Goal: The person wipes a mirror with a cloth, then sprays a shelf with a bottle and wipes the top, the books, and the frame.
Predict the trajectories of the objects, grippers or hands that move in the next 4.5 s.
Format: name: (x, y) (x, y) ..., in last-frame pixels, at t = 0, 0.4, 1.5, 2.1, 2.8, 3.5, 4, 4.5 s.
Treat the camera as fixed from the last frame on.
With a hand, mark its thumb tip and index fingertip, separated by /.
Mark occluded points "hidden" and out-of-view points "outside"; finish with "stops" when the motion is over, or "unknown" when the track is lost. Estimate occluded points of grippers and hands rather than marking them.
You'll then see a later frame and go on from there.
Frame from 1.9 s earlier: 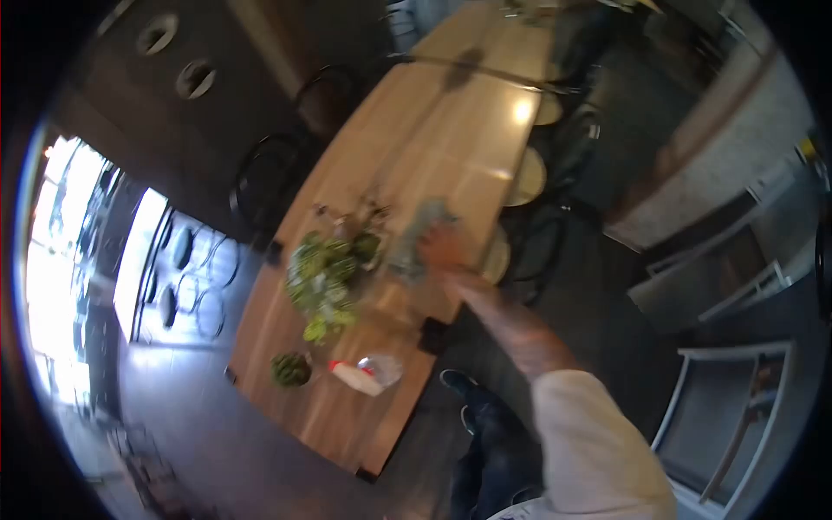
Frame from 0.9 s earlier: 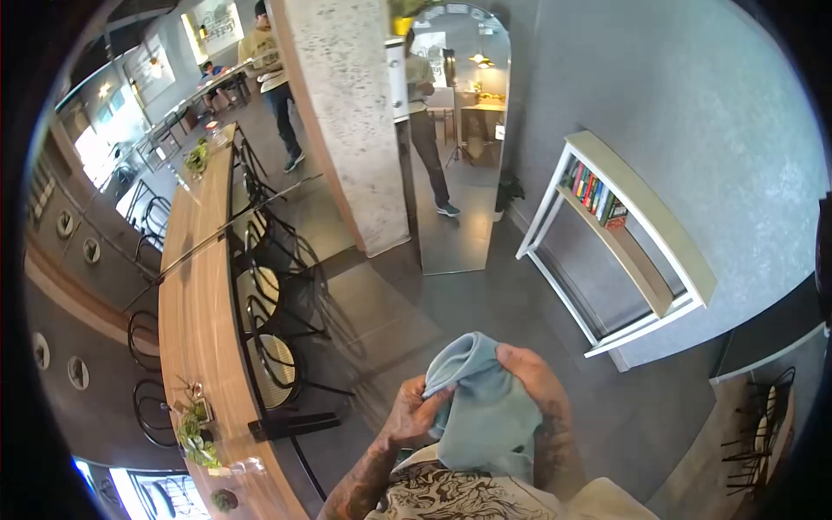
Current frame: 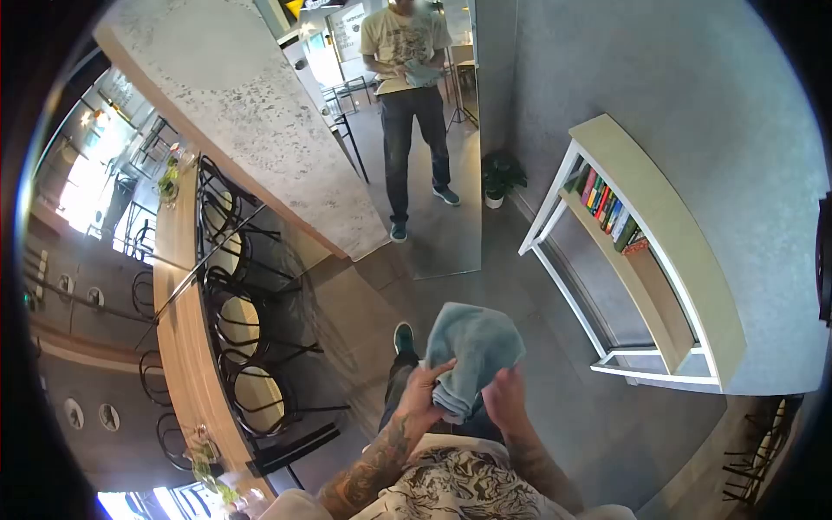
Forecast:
light blue cloth: (472, 354) (428, 256) (391, 221) (405, 213) (413, 172) (403, 228) (406, 227) (397, 147)
left hand: (449, 364)/(455, 352) (401, 267)/(407, 271) (340, 139)/(350, 141) (341, 141)/(348, 140) (346, 140)/(353, 137) (359, 185)/(379, 199) (394, 237)/(396, 232) (317, 147)/(337, 141)
right hand: (512, 363)/(504, 334) (423, 255)/(440, 253) (387, 220)/(396, 221) (406, 210)/(418, 213) (411, 170)/(424, 173) (419, 234)/(427, 223) (413, 240)/(423, 238) (363, 145)/(393, 136)

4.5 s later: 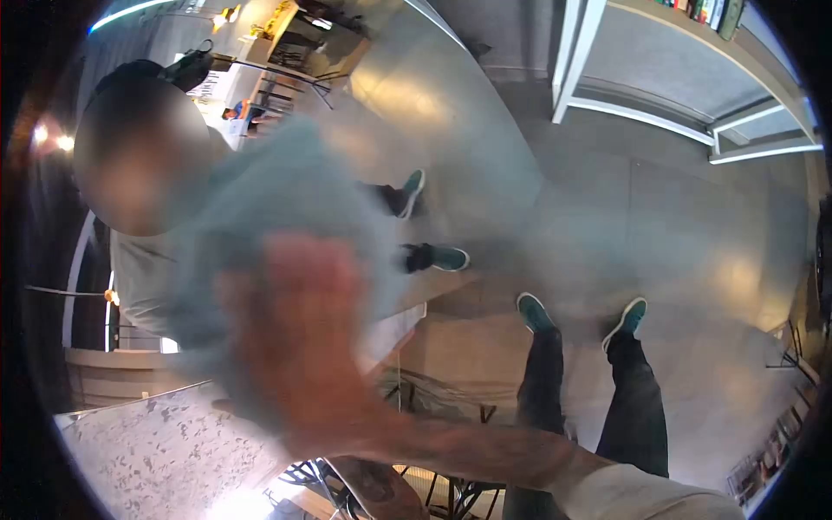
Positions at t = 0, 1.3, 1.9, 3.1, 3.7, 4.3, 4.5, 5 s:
light blue cloth: (286, 260) (495, 270) hidden (509, 251) (601, 108) hidden hidden (360, 305)
left hand: (227, 400)/(225, 360) (186, 381)/(148, 351) (330, 332)/(330, 296) (333, 321)/(315, 294) (361, 331)/(384, 312) (381, 301)/(382, 291) (374, 301)/(384, 290) (383, 295)/(371, 279)
right hand: (238, 364)/(237, 271) (510, 287)/(491, 284) unknown

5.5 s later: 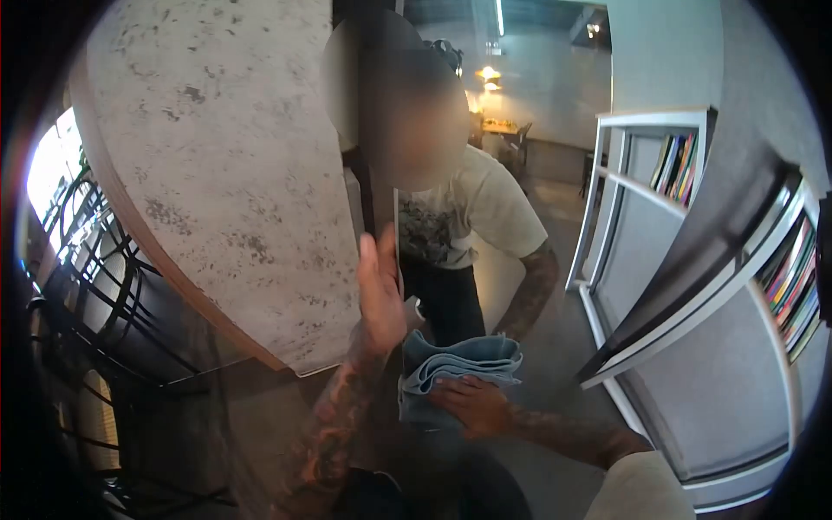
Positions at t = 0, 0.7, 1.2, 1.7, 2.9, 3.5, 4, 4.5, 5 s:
light blue cloth: (458, 390) (448, 452) hidden (544, 273) (590, 391) (721, 89) (531, 398) (652, 291) (759, 52)
left hand: (360, 236)/(396, 213) (365, 239)/(388, 266) (395, 236)/(422, 250) (397, 235)/(427, 249) (364, 234)/(388, 227) (369, 236)/(397, 233) (354, 238)/(366, 216) (358, 234)/(380, 228) (386, 236)/(400, 230)
right hand: (463, 429)/(427, 396) (485, 457)/(480, 429) unknown

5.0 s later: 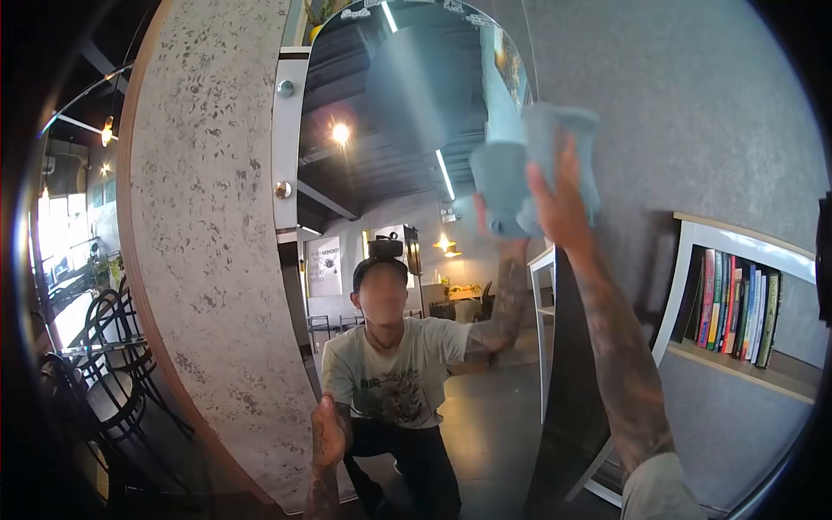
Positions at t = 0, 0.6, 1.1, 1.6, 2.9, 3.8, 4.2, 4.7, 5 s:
light blue cloth: (562, 166) (447, 413) (502, 188) (374, 264) (368, 317) outside outside (466, 156) (439, 283)
left hand: (323, 397)/(337, 395) (323, 396)/(343, 414) (324, 397)/(340, 416) (326, 396)/(345, 410) (295, 402)/(338, 384) (313, 415)/(299, 389) (312, 415)/(297, 395) (333, 400)/(334, 386) (335, 400)/(336, 388)
right hand: (537, 196)/(551, 156) (438, 464)/(408, 437) (527, 172)/(494, 154) (355, 325)/(320, 285) (342, 320)/(336, 287) outside outside (478, 145)/(466, 128) (394, 293)/(379, 271)

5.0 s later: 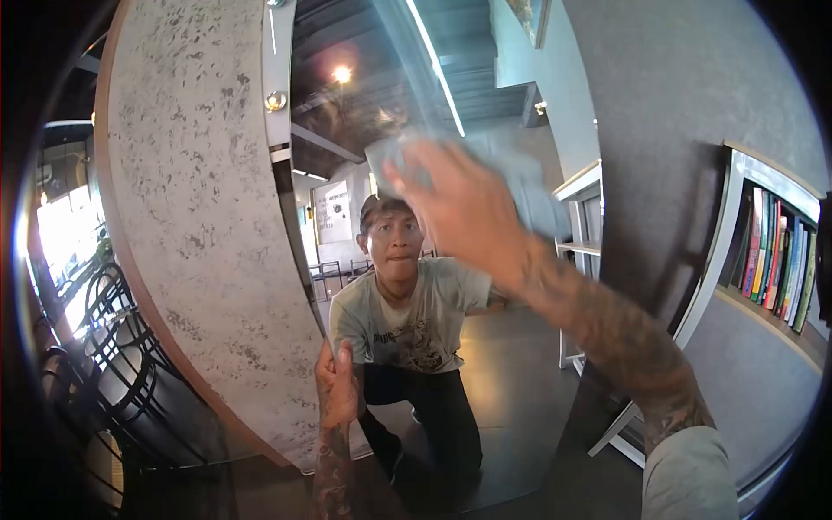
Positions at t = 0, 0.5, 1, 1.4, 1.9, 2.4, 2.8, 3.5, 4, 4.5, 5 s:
light blue cloth: (474, 182) (427, 205) (430, 255) (439, 421) (377, 72) (401, 406) (288, 90) (412, 482) outside (567, 231) (524, 493)
left hand: (343, 346)/(345, 331) (345, 348)/(347, 328) (346, 347)/(346, 327) (346, 347)/(346, 329) (344, 344)/(350, 331) (336, 346)/(352, 337) (325, 342)/(347, 332) (307, 358)/(346, 334) (339, 344)/(345, 359) (323, 340)/(324, 331) (325, 346)/(333, 325)
right hand: (415, 197)/(395, 167) (467, 165)/(436, 126) (448, 270)/(418, 251) (451, 421)/(425, 405) (418, 73)/(390, 47) (440, 404)/(385, 397) (292, 108)/(262, 95) (417, 505)/(404, 501) outside (578, 225)/(581, 217) (509, 504)/(516, 499)

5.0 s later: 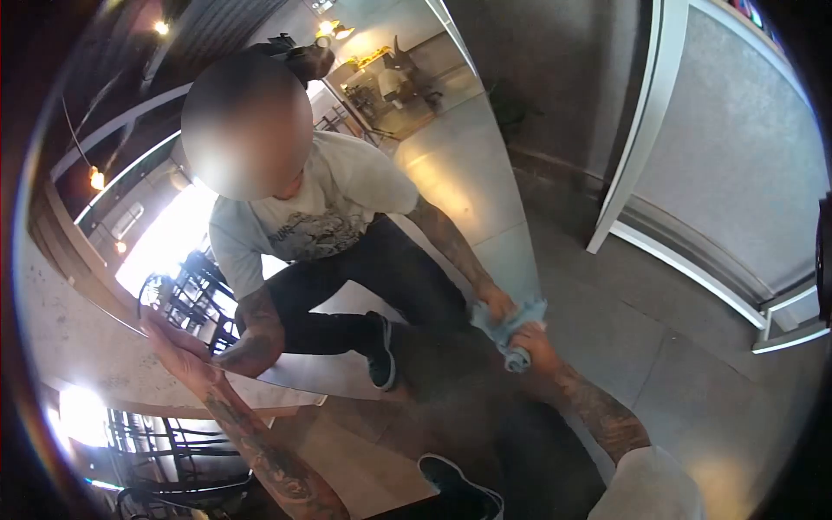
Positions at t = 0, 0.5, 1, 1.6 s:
light blue cloth: (523, 338) (279, 283) (494, 357) (618, 319)
left hand: (144, 325)/(145, 292) (145, 326)/(146, 298) (143, 329)/(149, 307) (153, 318)/(172, 340)
right hand: (510, 358)/(514, 349) (316, 376)/(311, 362) (498, 376)/(490, 370) (628, 305)/(615, 288)

